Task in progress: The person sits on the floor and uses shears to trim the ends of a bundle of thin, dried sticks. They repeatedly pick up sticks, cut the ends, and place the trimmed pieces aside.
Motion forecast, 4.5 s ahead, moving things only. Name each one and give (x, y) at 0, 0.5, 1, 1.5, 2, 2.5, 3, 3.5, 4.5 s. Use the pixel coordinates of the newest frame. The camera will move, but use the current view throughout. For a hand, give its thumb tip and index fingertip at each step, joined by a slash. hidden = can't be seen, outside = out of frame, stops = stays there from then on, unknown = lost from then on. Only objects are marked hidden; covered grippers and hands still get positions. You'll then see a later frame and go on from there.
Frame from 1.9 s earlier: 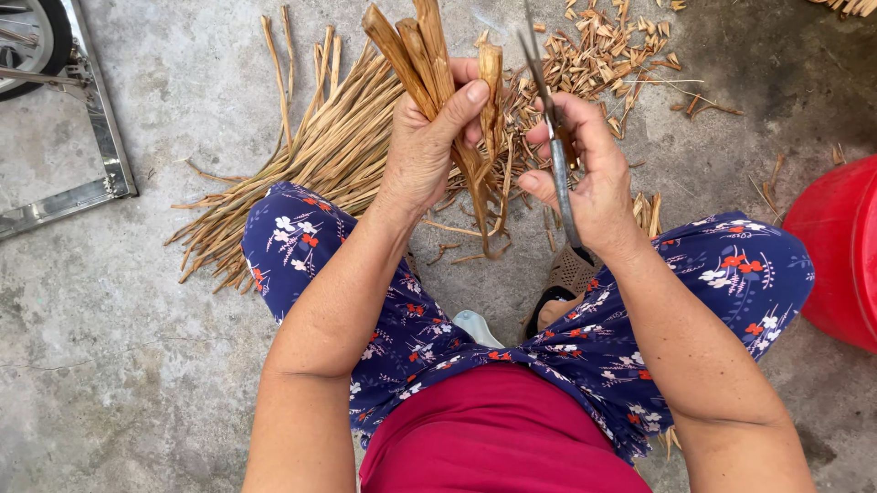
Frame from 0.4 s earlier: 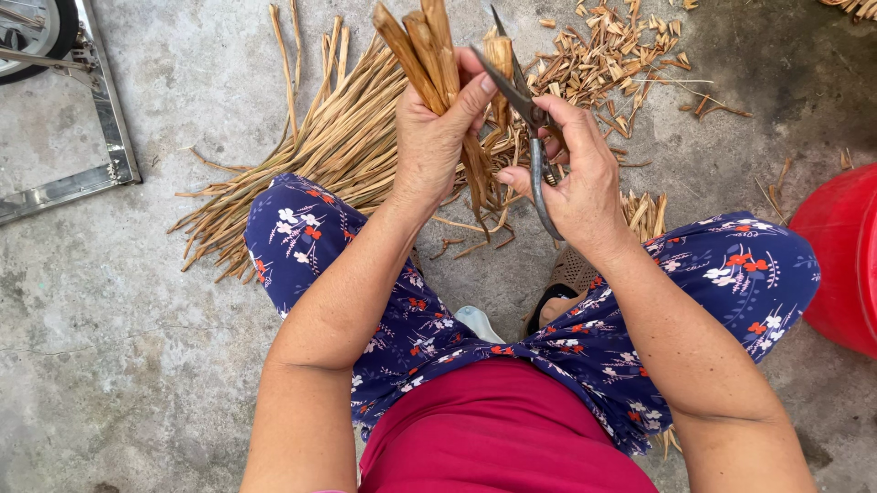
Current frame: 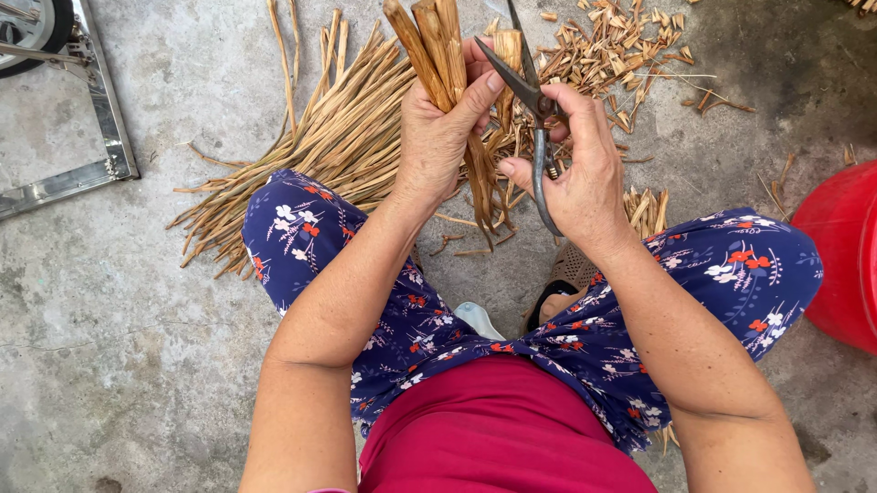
metal shears: (537, 110) (536, 110) (577, 97) (595, 82) (677, 69) (639, 73) (549, 102) (544, 109) (657, 78)
small bundle of dried sticks: (459, 107) (466, 105) (474, 108) (517, 116) (537, 139) (513, 130) (482, 110) (485, 112) (519, 139)
left hand: (496, 80)/(492, 53) (499, 78)/(496, 61) (509, 84)/(508, 73) (546, 115)/(559, 101) (556, 132)/(569, 128) (547, 124)/(545, 110) (517, 88)/(511, 77) (522, 93)/(513, 85) (556, 136)/(552, 108)
right hand: (501, 168)/(546, 86) (493, 162)/(545, 86) (521, 126)/(557, 75) (552, 103)/(585, 54) (620, 71)/(654, 38) (576, 101)/(617, 46) (507, 154)/(557, 84) (500, 150)/(536, 100) (583, 105)/(618, 67)

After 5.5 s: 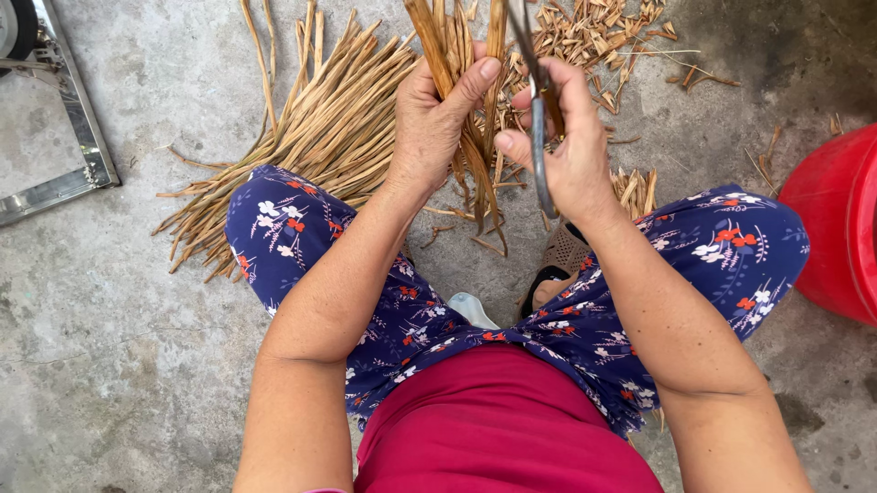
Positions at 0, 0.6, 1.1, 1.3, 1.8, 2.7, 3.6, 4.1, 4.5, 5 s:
metal shears: (536, 89) (520, 96) (587, 85) (571, 78) (588, 70) (570, 84) (525, 99) (529, 104) (594, 82) (605, 73)
small bundle of dried sticks: (460, 96) (461, 97) (479, 107) (510, 110) (526, 113) (469, 105) (460, 97) (457, 95) (479, 107) (521, 120)
left hand: (489, 70)/(489, 56) (491, 71)/(494, 63) (506, 78)/(506, 64) (532, 111)/(518, 72) (551, 138)/(531, 74) (503, 78)/(503, 65) (486, 63)/(487, 53) (487, 62)/(488, 52) (510, 80)/(494, 66) (546, 123)/(549, 90)
right hand: (496, 136)/(538, 68) (481, 136)/(511, 86) (519, 109)/(562, 67) (514, 100)/(561, 54) (533, 94)/(580, 44) (512, 120)/(559, 53) (484, 140)/(512, 96) (491, 137)/(516, 108) (523, 110)/(558, 72) (549, 77)/(584, 45)

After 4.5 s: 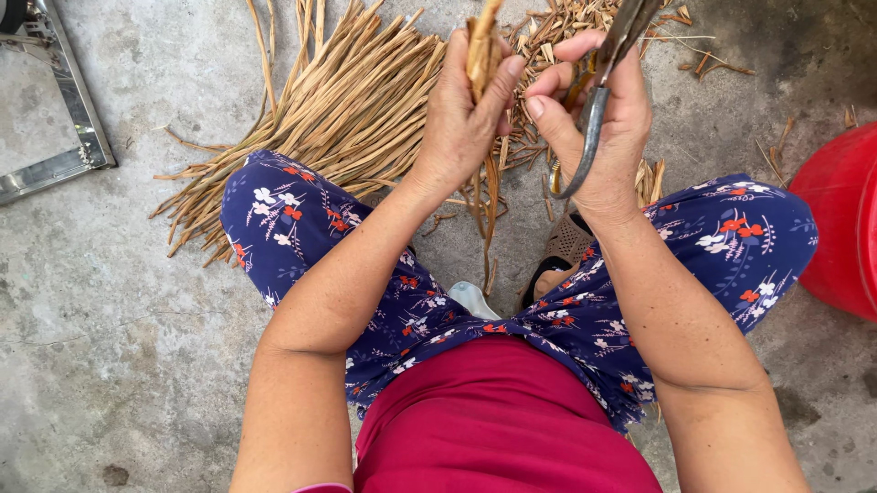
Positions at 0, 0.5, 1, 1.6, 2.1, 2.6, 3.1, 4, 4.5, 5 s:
metal shears: (603, 68) (614, 58) (645, 48) (621, 25) (567, 38) (566, 49) (523, 85) (530, 86) hidden hidden
small bundle of dried sticks: (482, 93) (525, 107) (513, 117) (465, 113) (476, 131) (456, 101) (456, 94) (493, 112) (704, 272) (840, 375)
left hand: (514, 65)/(498, 49) (551, 111)/(555, 76) (544, 113)/(546, 80) (469, 52)/(462, 55) (501, 103)/(494, 88) (480, 71)/(472, 64) (486, 51)/(485, 49) (524, 57)/(526, 55) unknown
right hand: (528, 97)/(566, 57) (556, 63)/(593, 28) (594, 66)/(608, 31) (573, 95)/(574, 31) (520, 83)/(548, 20) (512, 94)/(557, 23) (481, 133)/(525, 67) (498, 88)/(521, 58) unknown

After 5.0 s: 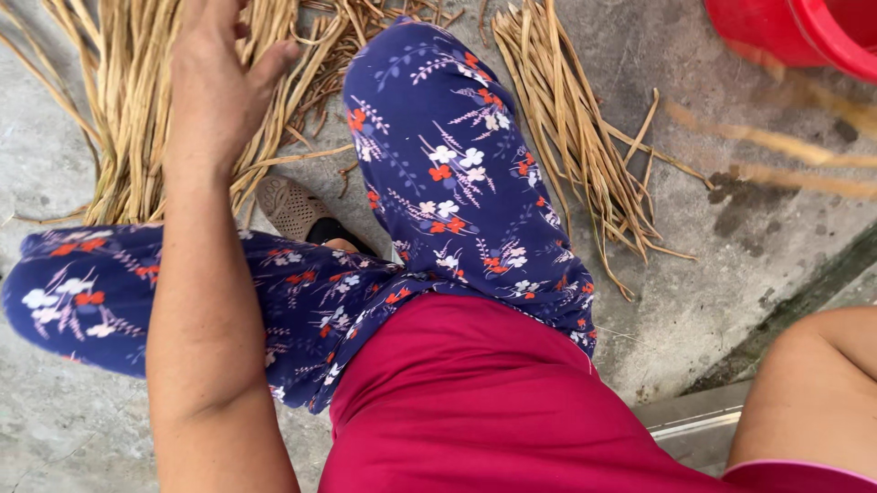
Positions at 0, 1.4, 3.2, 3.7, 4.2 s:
metal shears: hidden hidden outside (279, 25) outside
thick bundle of dried sticks: hidden (272, 34) (180, 50) (279, 76) hidden
left hand: (285, 58)/(249, 4) (257, 70)/(232, 48) outside unknown
right hand: (790, 18)/outside (620, 79)/(635, 68) outside (258, 101)/(224, 27) outside

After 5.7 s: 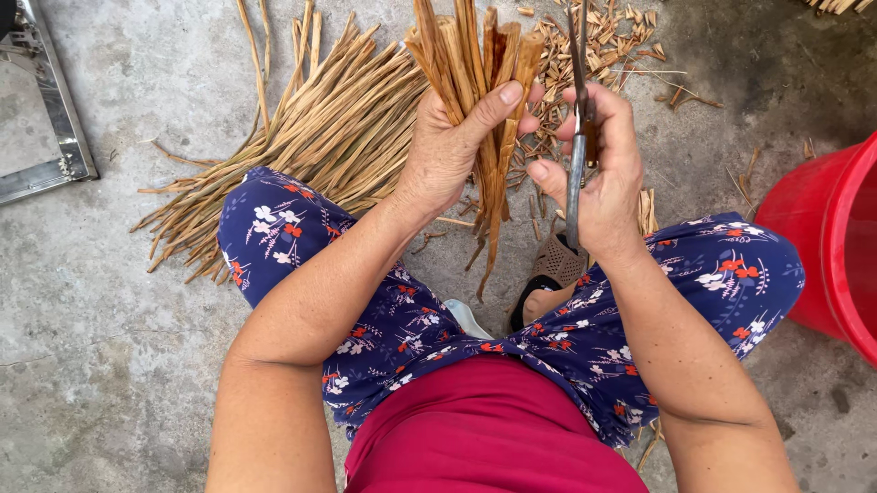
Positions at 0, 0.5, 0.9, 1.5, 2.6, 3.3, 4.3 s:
metal shears: (580, 120) (578, 126) (555, 136) (631, 123) (550, 132) (610, 112) (659, 93)
thick bundle of dried sticks: (480, 116) (476, 116) (480, 121) (498, 137) (485, 121) (517, 143) (502, 148)
left hand: (512, 91)/(527, 76) (515, 104)/(517, 97) (514, 110)/(521, 96) (538, 134)/(542, 114) (515, 96)/(521, 79) (551, 150)/(556, 112) (547, 143)/(554, 127)
right hand: (523, 166)/(575, 101) (525, 170)/(569, 102) (508, 186)/(561, 111) (558, 145)/(600, 99) (507, 169)/(533, 128) (544, 127)/(591, 86) (591, 111)/(628, 68)

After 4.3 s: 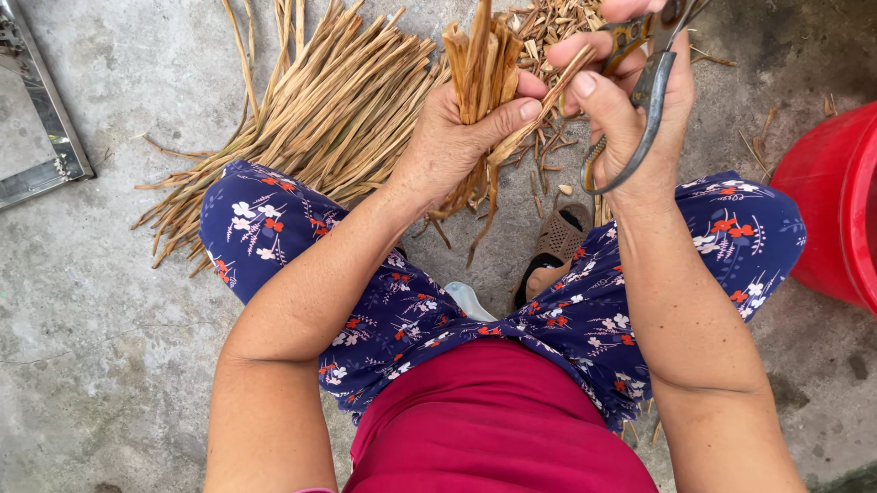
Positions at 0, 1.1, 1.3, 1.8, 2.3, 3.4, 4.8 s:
metal shears: (651, 48) (533, 76) (530, 80) (544, 84) (566, 68) (602, 54) (521, 87)
thick bundle of dried sticks: (485, 120) (457, 90) (458, 89) (465, 95) (485, 110) (494, 126) (470, 102)
left hand: (532, 112)/(540, 94) (501, 66)/(493, 45) (503, 67)/(494, 46) (506, 73)/(501, 53) (513, 88)/(534, 78) (529, 124)/(540, 81) (479, 55)/(501, 64)
right hand: (577, 73)/(616, 22) (480, 136)/(540, 55) (476, 136)/(535, 60) (501, 120)/(527, 84) (508, 102)/(546, 56) (546, 82)/(591, 27) (468, 137)/(518, 77)

